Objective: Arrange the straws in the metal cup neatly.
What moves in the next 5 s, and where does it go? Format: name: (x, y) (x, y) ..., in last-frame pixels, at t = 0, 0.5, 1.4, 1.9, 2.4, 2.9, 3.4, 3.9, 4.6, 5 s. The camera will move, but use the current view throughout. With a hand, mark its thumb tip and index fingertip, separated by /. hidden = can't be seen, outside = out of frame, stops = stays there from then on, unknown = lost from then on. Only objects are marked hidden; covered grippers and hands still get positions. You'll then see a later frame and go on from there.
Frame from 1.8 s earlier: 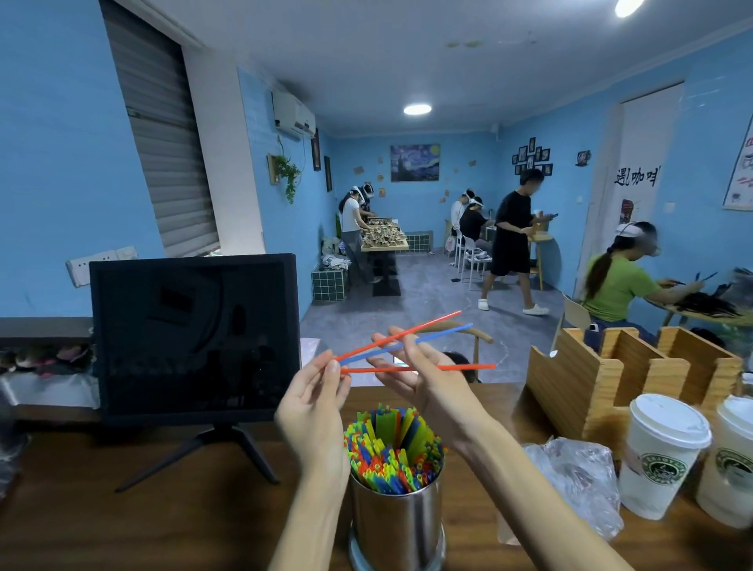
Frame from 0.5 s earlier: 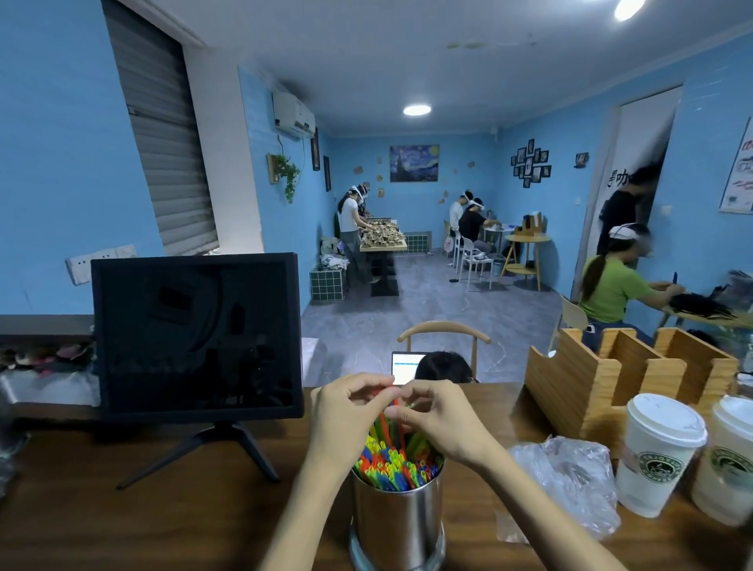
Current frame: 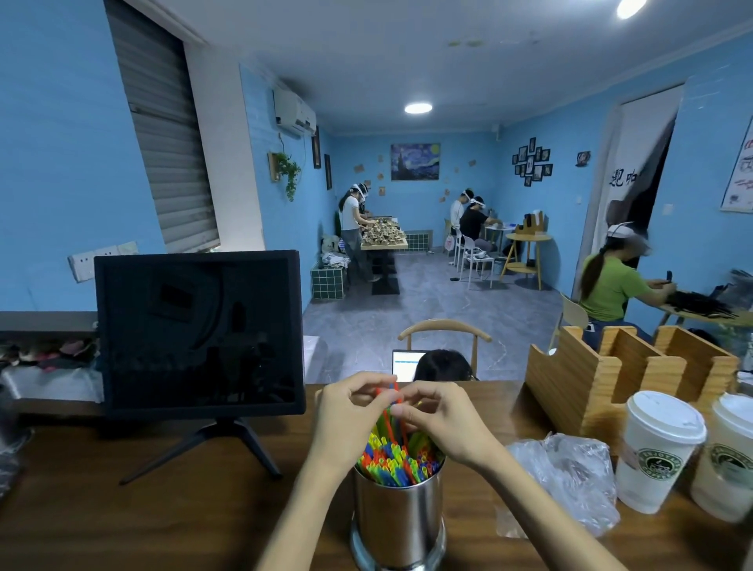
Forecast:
single red straw: hidden hidden (395, 417) (433, 375) (375, 371) (384, 405) hidden hidden hidden hidden
left hand: (394, 391)/(393, 378) (397, 396)/(385, 375) (397, 393)/(398, 380) (407, 395)/(412, 411) (332, 336)/(330, 334) (374, 356)/(374, 344) (410, 408)/(411, 411) stops
right hand: (392, 404)/(390, 401) (391, 407)/(390, 405) (400, 402)/(387, 388) (461, 327)/(473, 304) (423, 396)/(429, 405) (439, 401)/(431, 404) (430, 417)/(433, 417) (424, 421)/(422, 422) (442, 407)/(424, 416) (442, 416)/(430, 421)

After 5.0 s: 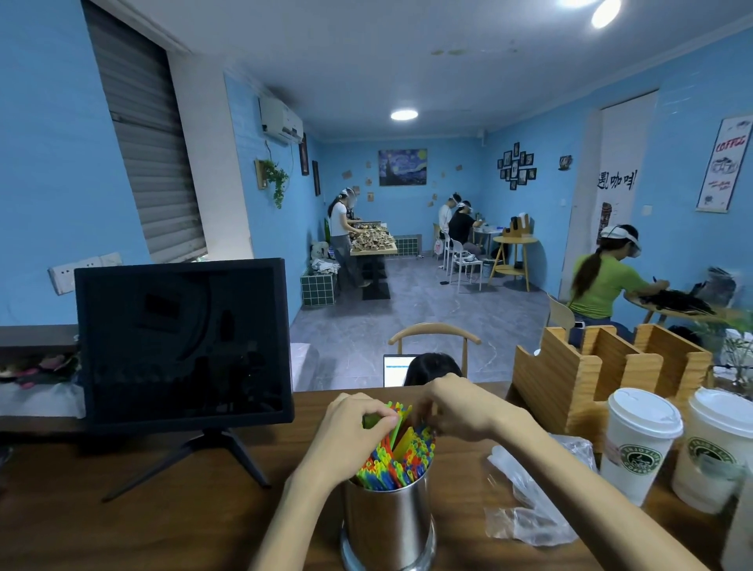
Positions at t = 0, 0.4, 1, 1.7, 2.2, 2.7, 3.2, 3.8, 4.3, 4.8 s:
bunch of yellow and green straws: hidden hidden (407, 437) (391, 402) (387, 398) (420, 325) (380, 348) (386, 399) hidden hidden
left hand: (395, 411)/(401, 413) (408, 431)/(416, 410) (416, 433)/(414, 427) (397, 361)/(392, 360) (388, 363)/(387, 359) (383, 380)/(395, 374) (330, 346)/(332, 344) (390, 354)/(391, 332) (402, 420)/(411, 419) unknown
right hand: (429, 419)/(417, 425) (419, 413)/(420, 419) (413, 419)/(419, 418) (400, 375)/(399, 369) (381, 369)/(385, 368) (443, 277)/(460, 240) (432, 352)/(432, 332) (386, 435)/(387, 418) (415, 417)/(398, 404) unknown

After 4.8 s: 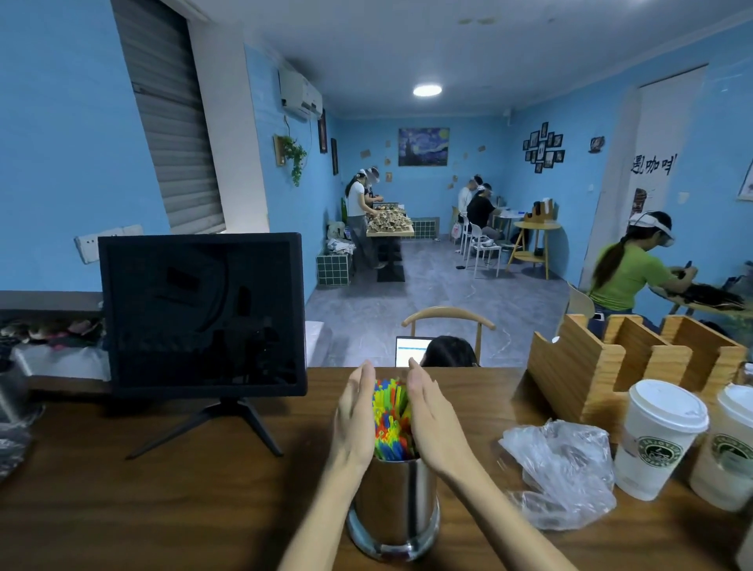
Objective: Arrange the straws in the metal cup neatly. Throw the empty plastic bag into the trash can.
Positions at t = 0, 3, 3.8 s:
clear plastic bag: (559, 471) (559, 471) (570, 485)

